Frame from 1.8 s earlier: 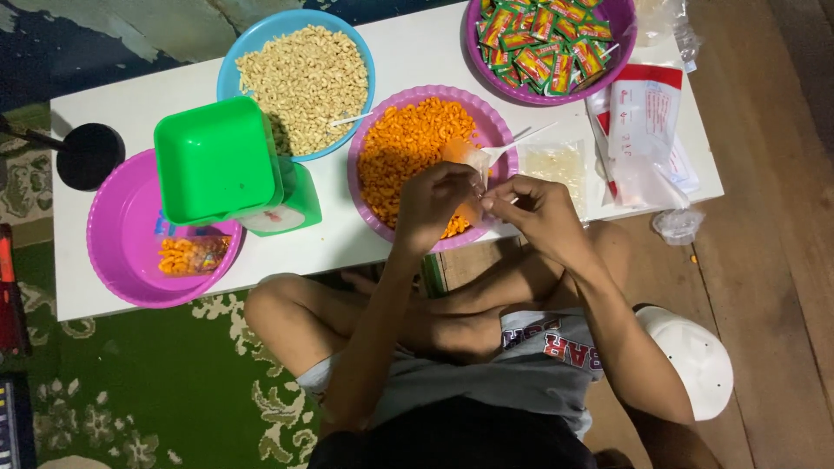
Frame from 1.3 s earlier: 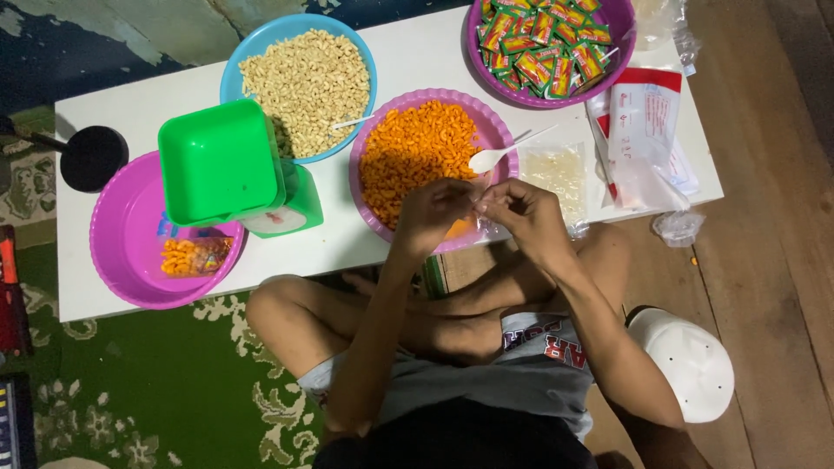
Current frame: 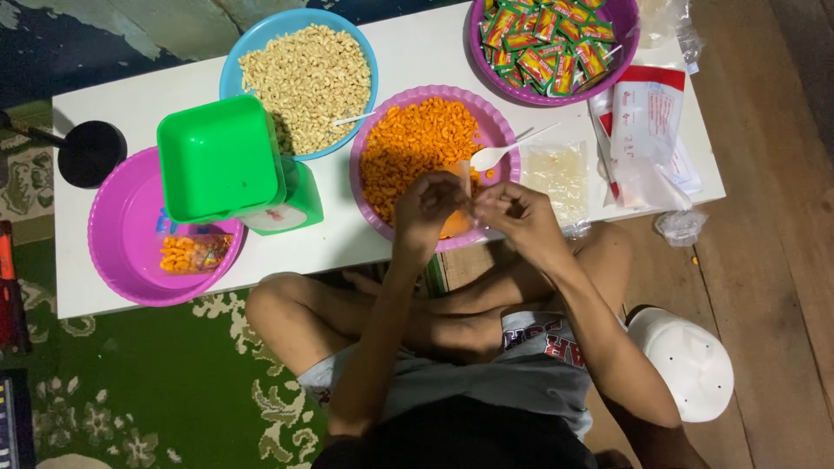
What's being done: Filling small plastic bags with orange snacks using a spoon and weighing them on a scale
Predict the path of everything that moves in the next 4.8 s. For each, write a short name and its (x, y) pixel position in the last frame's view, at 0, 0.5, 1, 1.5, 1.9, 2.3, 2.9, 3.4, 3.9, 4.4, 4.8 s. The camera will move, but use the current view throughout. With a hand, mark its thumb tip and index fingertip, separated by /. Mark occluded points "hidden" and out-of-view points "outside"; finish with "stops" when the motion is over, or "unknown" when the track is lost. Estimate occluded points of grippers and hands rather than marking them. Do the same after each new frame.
small clear plastic bag: (460, 206) (457, 186) (452, 196) (444, 197) (437, 200) (444, 196) (452, 219) (472, 246) (458, 206) (451, 210) (445, 216)
left hand: (457, 191)/(455, 175) (465, 202)/(463, 185) (441, 196)/(445, 197) (431, 199)/(423, 192) (436, 208)/(433, 190) (404, 203)/(410, 198) (411, 207)/(403, 201) (443, 242)/(414, 233) (454, 218)/(438, 199) (433, 220)/(425, 193) (428, 223)/(422, 198)
right hand: (471, 211)/(475, 200) (459, 218)/(470, 210) (479, 205)/(486, 205) (491, 197)/(496, 181) (482, 195)/(473, 187) (486, 196)/(477, 200) (496, 208)/(493, 210) (528, 237)/(519, 241) (473, 218)/(493, 215) (469, 219)/(474, 219) (469, 222)/(466, 217)

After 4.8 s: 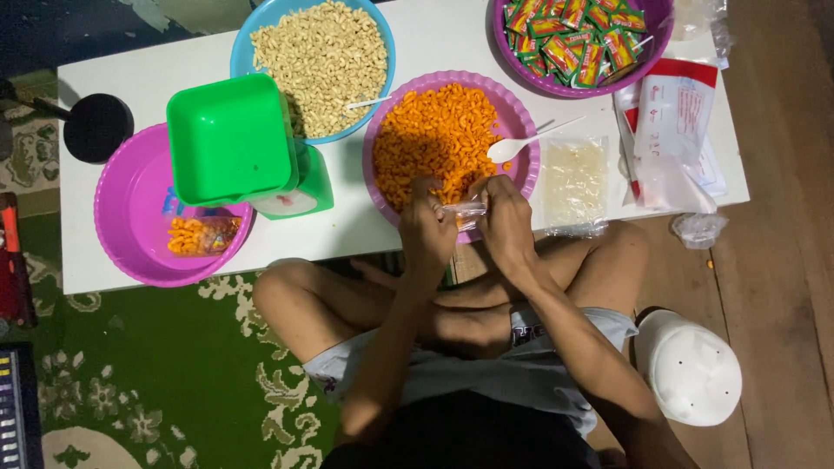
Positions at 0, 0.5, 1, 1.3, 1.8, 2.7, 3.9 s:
small clear plastic bag: (461, 208) (461, 206) (466, 200) (461, 195) (473, 191) (466, 195) (460, 183)
left hand: (442, 214)/(439, 189) (450, 201)/(440, 191) (459, 211)/(446, 197) (440, 190)/(437, 181) (466, 204)/(447, 190) (426, 148)/(426, 147) (444, 180)/(449, 169)
right hand: (485, 216)/(483, 210) (477, 214)/(487, 200) (481, 207)/(478, 176) (469, 211)/(480, 179) (475, 198)/(492, 174) (490, 192)/(487, 180) (499, 178)/(502, 156)

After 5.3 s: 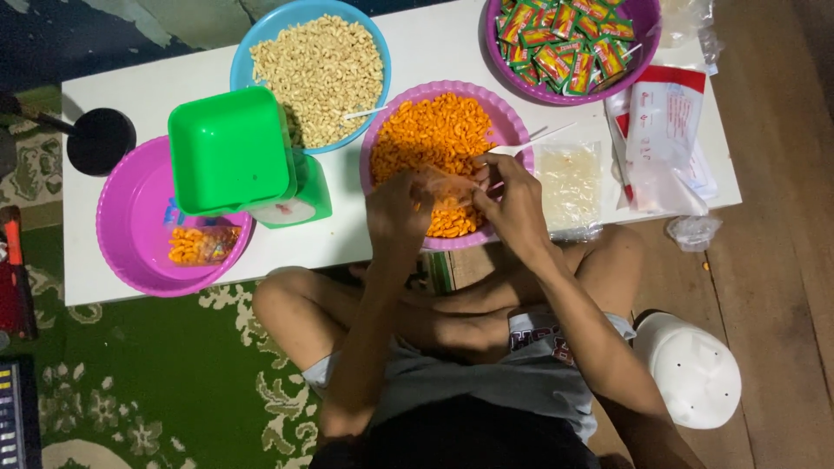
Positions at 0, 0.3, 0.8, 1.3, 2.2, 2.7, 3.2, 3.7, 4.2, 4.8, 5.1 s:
small clear plastic bag: (448, 189) (442, 189) (415, 183) (419, 198) (407, 179) (433, 180) (445, 178) (453, 180) (462, 203) (455, 203) (451, 195)
white plastic spoon: (523, 146) (523, 146) (515, 148) (511, 168) (503, 167) (505, 162) (499, 146) (482, 165) (485, 198) (464, 194) (497, 181)
left hand: (426, 184)/(421, 192) (416, 185)/(411, 194) (389, 184)/(390, 185) (399, 191)/(400, 198) (385, 165)/(385, 167) (404, 175)/(409, 172) (426, 170)/(428, 164) (430, 174)/(434, 169) (439, 194)/(439, 195) (436, 198)/(437, 196) (429, 190)/(425, 184)
right hand: (480, 192)/(479, 161) (480, 184)/(483, 160) (531, 127)/(532, 144) (513, 156)/(512, 182) (533, 149)/(519, 160) (539, 145)/(523, 156) (540, 120)/(523, 136) (492, 160)/(482, 162) (495, 201)/(492, 203) (474, 204)/(472, 203) (529, 174)/(519, 180)

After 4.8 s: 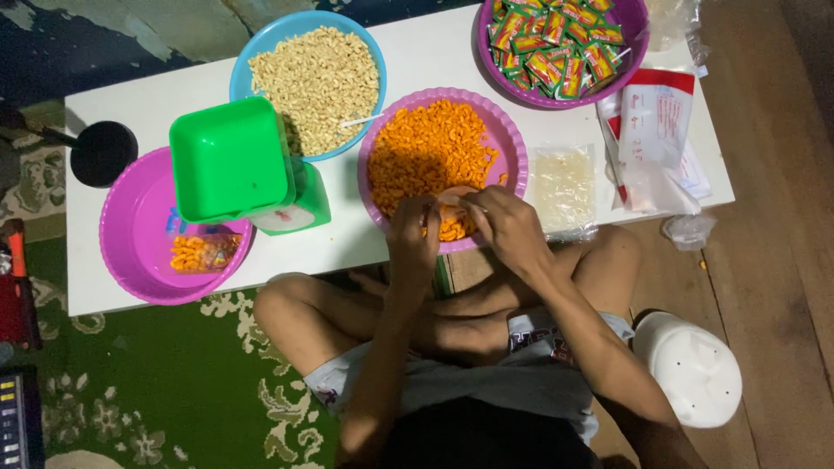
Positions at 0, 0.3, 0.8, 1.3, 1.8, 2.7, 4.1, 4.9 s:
small clear plastic bag: (451, 208) (446, 200) (441, 193) (432, 193) (429, 187) (445, 192) (442, 196) (429, 193)
white plastic spoon: (459, 199) (491, 186) (522, 176) (483, 190) (504, 181) (477, 185) (504, 169) (480, 173)
left hand: (432, 204)/(433, 201) (425, 196)/(421, 189) (413, 190)/(415, 198) (402, 192)/(408, 197) (397, 184)/(403, 184) (425, 181)/(427, 184) (419, 186)/(418, 194) (405, 189)/(405, 193)
right hand: (469, 209)/(467, 208) (521, 179)/(512, 185) (531, 156)/(533, 175) (481, 180)/(476, 194) (536, 165)/(525, 177) (484, 166)/(485, 188) (542, 147)/(527, 164) (485, 161)/(481, 178)

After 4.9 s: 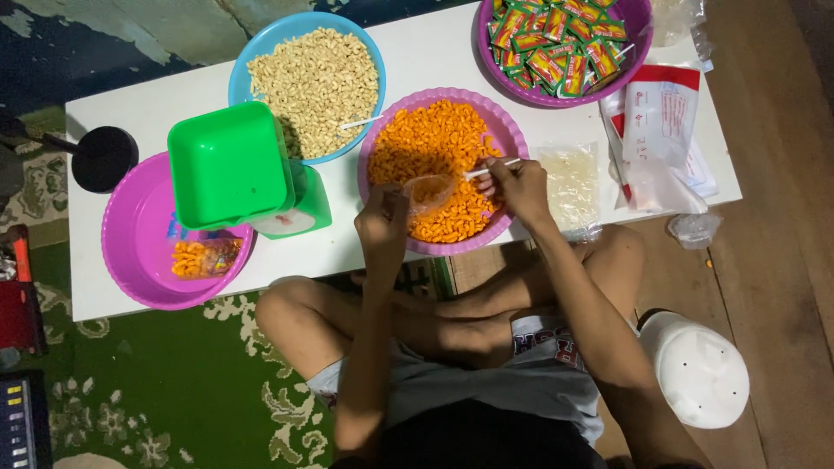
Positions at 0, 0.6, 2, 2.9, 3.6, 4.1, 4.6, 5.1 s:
small clear plastic bag: (427, 194) (438, 191) (444, 187) (437, 195) (436, 201) stops
white plastic spoon: (480, 172) (513, 163) (474, 174) (450, 197) (443, 210) (445, 205) (448, 199) (460, 195)
left hand: (403, 190)/(403, 194) (410, 184)/(412, 188) (421, 179)/(426, 187) (412, 189)/(416, 193) (411, 193)/(410, 185) (418, 192)/(417, 198) (421, 193)/(416, 201) (416, 194)/(414, 205)
right hand: (484, 160)/(480, 177) (547, 146)/(536, 157) (483, 163)/(484, 182) (468, 197)/(456, 190) (453, 204)/(452, 206) (451, 201)/(453, 202) (454, 193)/(453, 195) (467, 196)/(463, 193)

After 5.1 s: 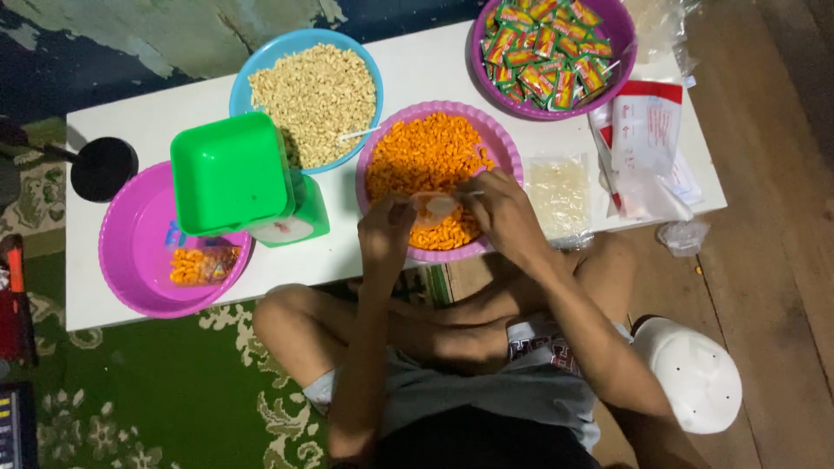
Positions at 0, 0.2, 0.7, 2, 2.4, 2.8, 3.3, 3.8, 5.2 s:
small clear plastic bag: (435, 208) (431, 205) (422, 209) (436, 199) (445, 194) (440, 198) (437, 204) (434, 208) (425, 198)
white plastic spoon: (456, 201) (444, 206) (475, 188) (504, 171) (482, 180) (457, 188) (446, 208) (446, 212) (480, 200)
left hand: (413, 199)/(411, 210) (415, 193)/(413, 209) (401, 202)/(400, 204) (413, 193)/(412, 188) (420, 190)/(418, 182) (424, 196)/(424, 195) (419, 196)/(420, 196) (419, 192)/(420, 198) (403, 189)/(401, 188)
right hand: (462, 202)/(459, 199) (456, 203)/(450, 203) (493, 178)/(500, 195) (535, 149)/(526, 166) (502, 152)/(499, 174) (463, 182)/(462, 196) (454, 202)/(450, 200) (457, 207)/(451, 209) (488, 182)/(482, 200)

